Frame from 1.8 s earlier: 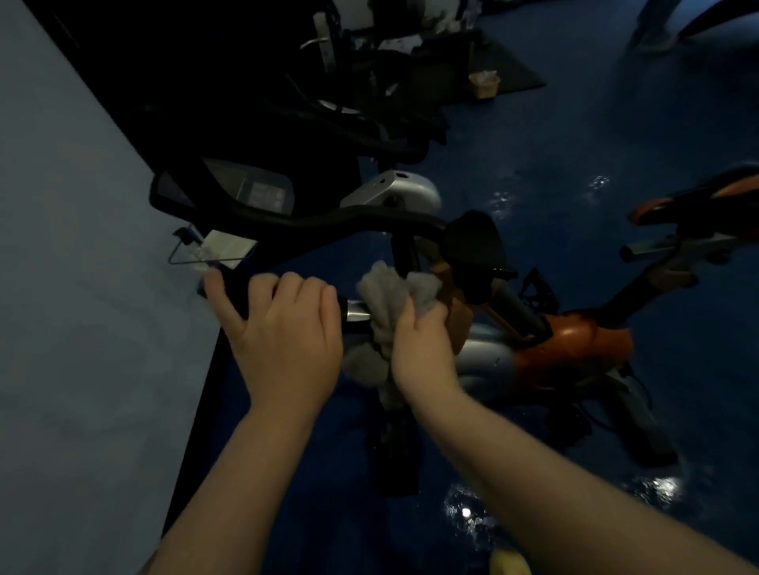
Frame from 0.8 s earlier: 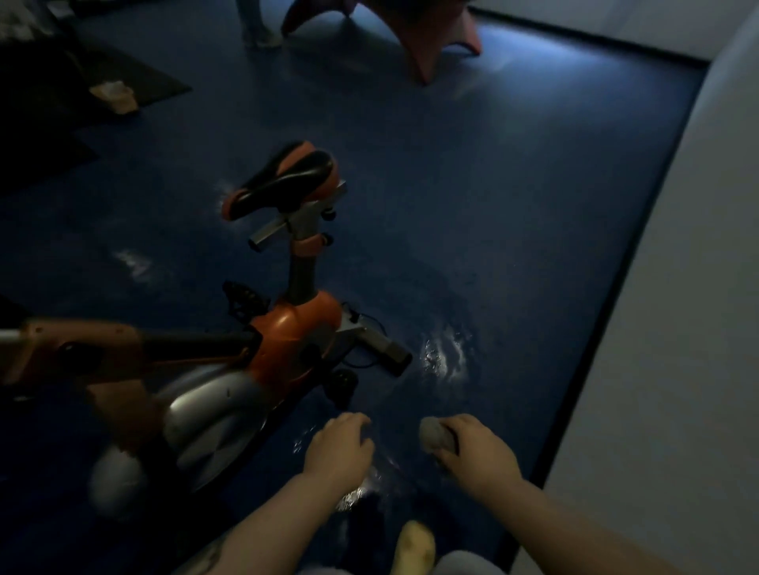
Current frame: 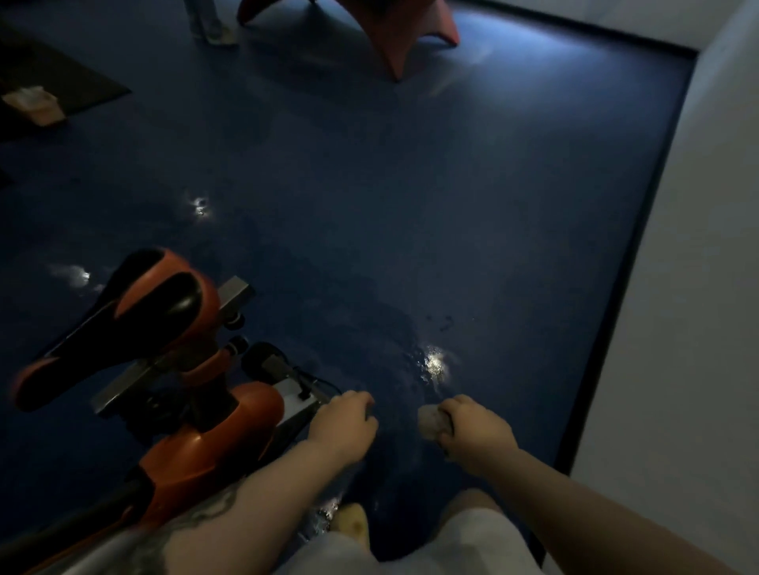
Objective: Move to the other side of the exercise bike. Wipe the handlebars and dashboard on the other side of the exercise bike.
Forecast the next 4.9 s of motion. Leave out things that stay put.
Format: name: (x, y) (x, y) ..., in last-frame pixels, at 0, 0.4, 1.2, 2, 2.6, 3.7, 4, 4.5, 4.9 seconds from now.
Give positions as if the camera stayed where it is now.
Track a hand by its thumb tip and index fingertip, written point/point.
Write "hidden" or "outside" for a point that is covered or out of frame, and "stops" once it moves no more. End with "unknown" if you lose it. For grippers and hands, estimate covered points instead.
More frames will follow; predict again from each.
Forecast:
gray cleaning rag: (433, 422) (463, 303) (345, 183) (212, 158) (90, 181) outside outside outside outside
left hand: (372, 413)/(374, 398) (411, 311)/(407, 307) (319, 212)/(316, 216) (222, 184)/(223, 190) (111, 209)/(116, 218) outside outside outside outside
right hand: (442, 428)/(440, 413) (467, 307)/(465, 300) (348, 184)/(345, 182) (212, 154)/(206, 160) (87, 179)/(78, 188) outside outside outside outside

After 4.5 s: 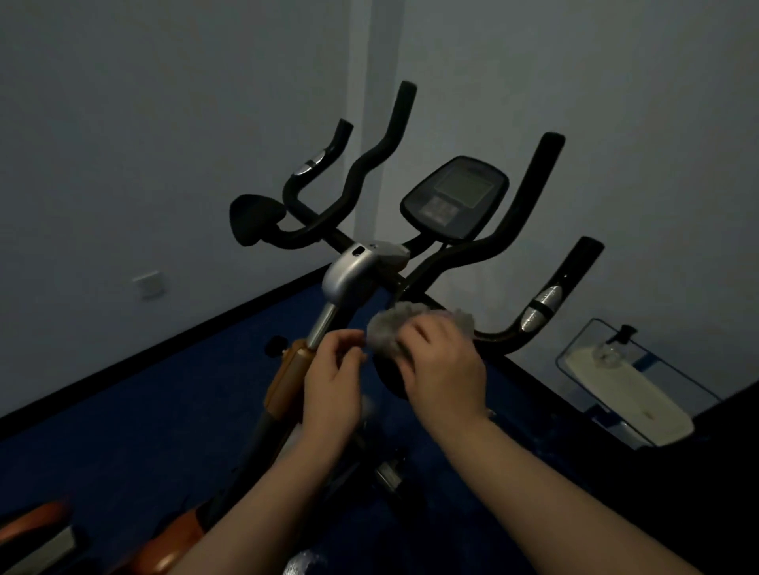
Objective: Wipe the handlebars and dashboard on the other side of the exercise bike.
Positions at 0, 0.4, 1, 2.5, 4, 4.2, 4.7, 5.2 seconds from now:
gray cleaning rag: (406, 324) (420, 328) (437, 321) (422, 329) (429, 306) (419, 301) (522, 312) (521, 309)
left hand: (356, 346)/(369, 333) (359, 331)/(379, 327) (374, 303)/(391, 311) (380, 319)/(394, 321) (412, 309)/(417, 307) (414, 309)/(419, 308) (478, 293)/(485, 288) (478, 304)/(482, 302)
right hand: (399, 364)/(403, 348) (384, 372)/(398, 362) (419, 298)/(432, 299) (425, 333)/(427, 323) (437, 320)/(437, 307) (416, 308)/(424, 296) (535, 292)/(529, 293) (498, 311)/(510, 309)

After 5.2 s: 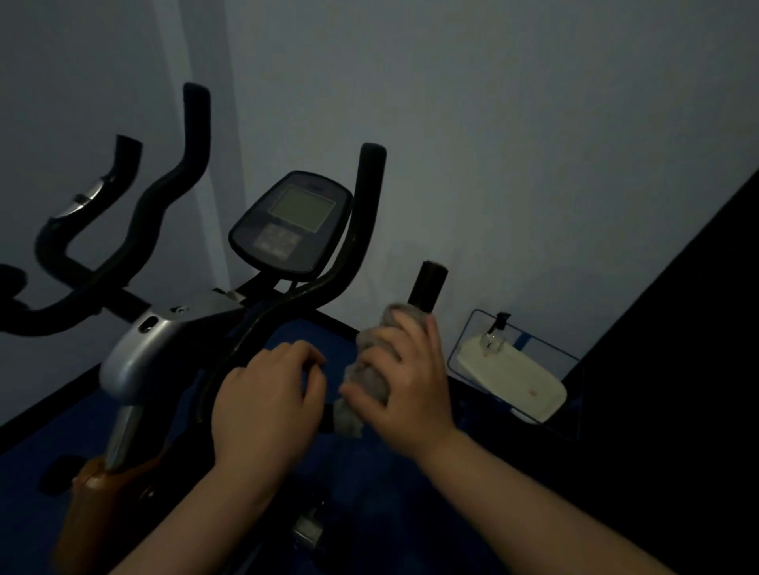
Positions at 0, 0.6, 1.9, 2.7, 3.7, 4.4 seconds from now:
gray cleaning rag: (372, 362) (401, 302) (282, 388) (233, 344) (260, 313) (214, 389)
left hand: (317, 370)/(323, 366) (311, 365)/(319, 361) (196, 404)/(207, 387) (177, 406)/(183, 393) (186, 403)/(191, 395) (142, 413)/(165, 417)
right hand: (343, 373)/(363, 360) (415, 285)/(416, 277) (300, 405)/(278, 361) (223, 335)/(233, 327) (269, 317)/(243, 302) (215, 396)/(172, 386)

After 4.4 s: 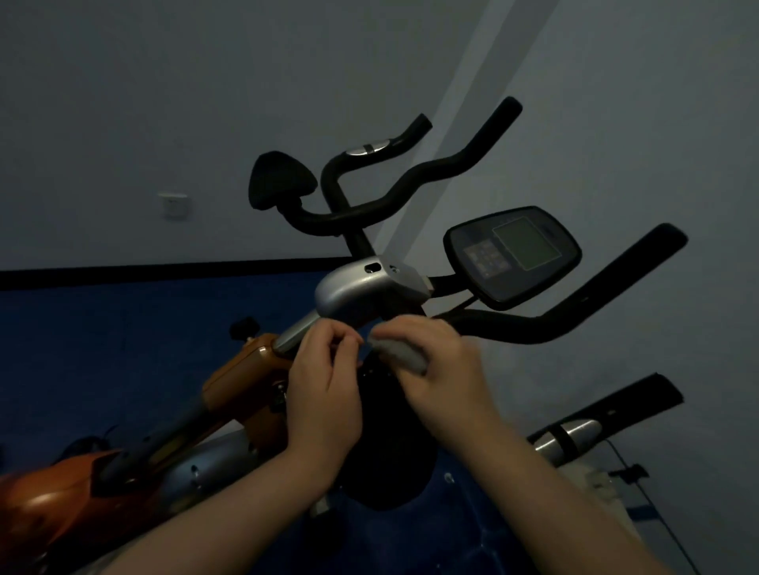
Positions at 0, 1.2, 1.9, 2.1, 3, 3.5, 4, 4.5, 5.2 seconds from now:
gray cleaning rag: (401, 352) (538, 315) (603, 310) (560, 319) (731, 253) (658, 265) (678, 236) (713, 231) (624, 266)
left hand: (353, 335)/(364, 349) (426, 313)/(444, 306) (514, 287)/(524, 293) (502, 289)/(518, 296) (557, 295)/(564, 303) (565, 297)/(563, 312) (561, 293)/(559, 312) (561, 294)/(556, 312) (543, 271)/(552, 287)
right hand: (396, 358)/(378, 329) (528, 310)/(537, 287) (593, 303)/(595, 287) (549, 332)/(546, 304) (725, 241)/(755, 220) (649, 272)/(682, 233) (647, 233)/(662, 229) (705, 219)/(720, 215) (618, 280)/(628, 257)

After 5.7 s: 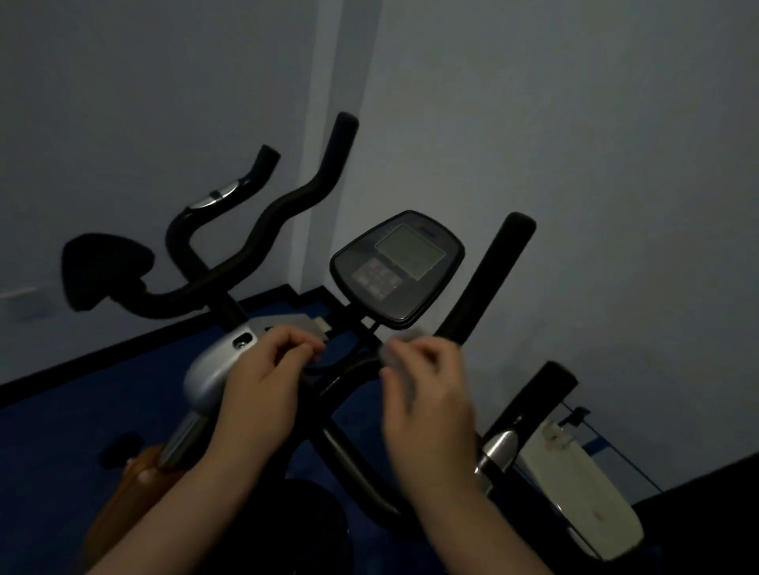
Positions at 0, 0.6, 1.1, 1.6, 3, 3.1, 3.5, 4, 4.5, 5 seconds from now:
gray cleaning rag: (401, 356) (377, 331) (308, 385) (274, 365) (229, 337) (254, 339) (288, 321) (278, 313) (246, 322) (278, 322)
left hand: (303, 343)/(322, 349) (232, 408)/(254, 410) (236, 410)/(252, 413) (252, 410)/(269, 420) (141, 366)/(168, 356) (145, 365)/(170, 355) (204, 307)/(227, 307) (204, 305)/(227, 312) (172, 338)/(198, 338) (259, 291)/(266, 285)
right hand: (382, 367)/(382, 337) (370, 343)/(365, 314) (293, 397)/(283, 380) (249, 385)/(246, 376) (240, 369)/(217, 355) (257, 358)/(242, 335) (288, 323)/(289, 324) (267, 305)/(269, 313) (248, 327)/(232, 302) (276, 318)/(271, 318)

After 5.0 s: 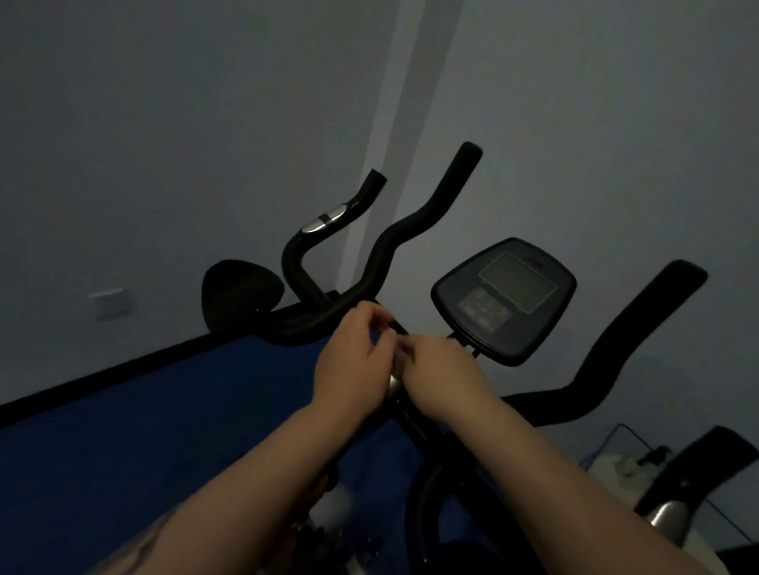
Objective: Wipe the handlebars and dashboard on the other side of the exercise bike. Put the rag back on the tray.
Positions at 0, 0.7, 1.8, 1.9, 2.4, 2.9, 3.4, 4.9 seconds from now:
gray cleaning rag: (401, 356) (473, 269) (495, 271) (481, 301) (463, 271) (534, 261) (416, 344) outside
left hand: (391, 326)/(397, 320) (429, 332)/(431, 338) (429, 335)/(429, 339) (431, 337)/(431, 341) (422, 330)/(424, 341) (420, 330)/(421, 340) (382, 318)/(401, 315) outside
right hand: (401, 353)/(391, 350) (447, 280)/(459, 247) (461, 291)/(487, 254) (462, 329)/(478, 283) (436, 294)/(450, 254) (495, 272)/(530, 242) (419, 347)/(421, 335) outside

